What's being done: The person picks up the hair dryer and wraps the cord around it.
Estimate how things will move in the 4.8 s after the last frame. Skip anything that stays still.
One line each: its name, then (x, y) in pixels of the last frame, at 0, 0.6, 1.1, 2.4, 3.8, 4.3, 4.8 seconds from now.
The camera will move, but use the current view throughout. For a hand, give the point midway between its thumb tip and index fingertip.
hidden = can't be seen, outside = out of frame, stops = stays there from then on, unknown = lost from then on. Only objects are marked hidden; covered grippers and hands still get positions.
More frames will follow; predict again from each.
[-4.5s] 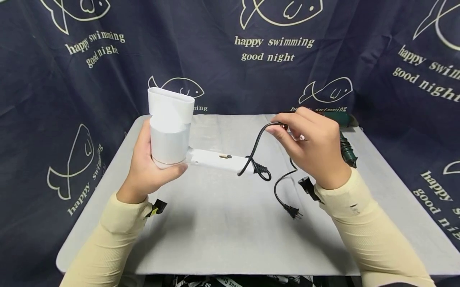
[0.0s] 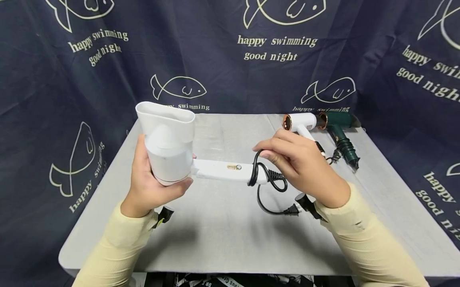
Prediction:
white hair dryer with flat nozzle and black cord: (180, 156) (178, 142) (181, 112) (179, 105) (211, 135) (205, 138) (197, 136)
left hand: (181, 156) (181, 143) (192, 112) (183, 101) (208, 127) (204, 133) (200, 132)
right hand: (262, 154) (260, 148) (269, 144) (249, 160) (285, 147) (284, 143) (277, 141)

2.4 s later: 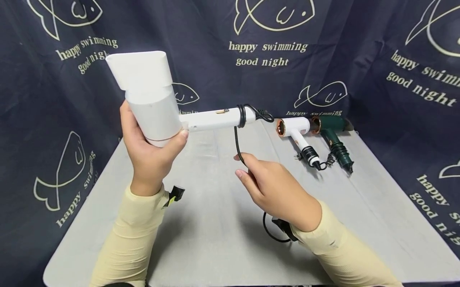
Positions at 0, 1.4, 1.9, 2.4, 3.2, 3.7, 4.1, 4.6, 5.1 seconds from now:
white hair dryer with flat nozzle and black cord: (165, 112) (199, 143) (192, 146) (185, 144) (173, 125) (143, 110) (131, 107) (134, 103) (155, 107)
left hand: (169, 108) (196, 135) (192, 142) (187, 140) (180, 122) (152, 111) (135, 103) (141, 102) (160, 103)
right hand: (240, 168) (275, 154) (274, 151) (268, 148) (249, 161) (238, 166) (235, 174) (238, 183) (252, 181)

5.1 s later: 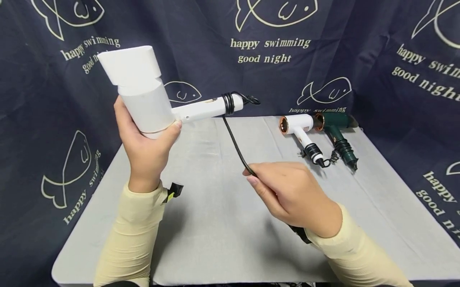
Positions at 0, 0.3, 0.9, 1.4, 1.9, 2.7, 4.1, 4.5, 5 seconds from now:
white hair dryer with flat nozzle and black cord: (156, 106) (171, 110) (202, 129) (210, 142) (211, 158) (185, 146) (176, 116) (168, 111) (161, 108)
left hand: (161, 102) (174, 106) (199, 123) (210, 138) (213, 150) (191, 145) (182, 112) (174, 108) (166, 104)
right hand: (253, 179) (265, 172) (279, 161) (289, 147) (290, 139) (272, 146) (245, 161) (243, 168) (244, 172)

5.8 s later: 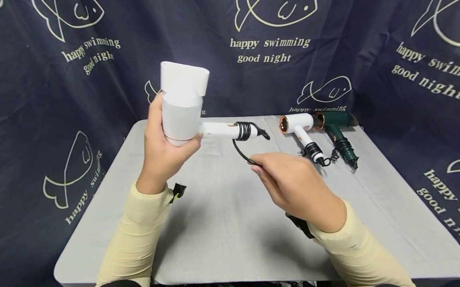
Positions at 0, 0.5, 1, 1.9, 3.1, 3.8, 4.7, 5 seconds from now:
white hair dryer with flat nozzle and black cord: (189, 118) (204, 131) (207, 139) (200, 148) (180, 119) (198, 121) (214, 129) (213, 135)
left hand: (189, 113) (205, 126) (211, 136) (200, 143) (187, 118) (198, 115) (214, 126) (215, 133)
right hand: (257, 167) (269, 156) (271, 152) (271, 151) (239, 156) (248, 162) (267, 147) (267, 144)

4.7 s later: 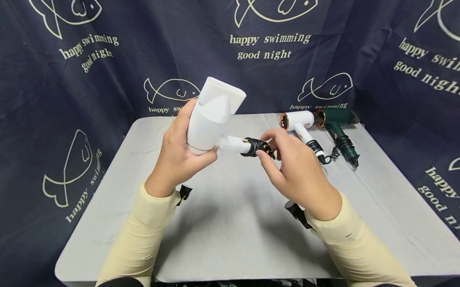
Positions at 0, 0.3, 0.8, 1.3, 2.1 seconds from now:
white hair dryer with flat nozzle and black cord: (213, 128) (212, 134) (210, 131) (230, 127) hidden
right hand: (266, 146) (267, 143) (245, 152) (255, 153) unknown

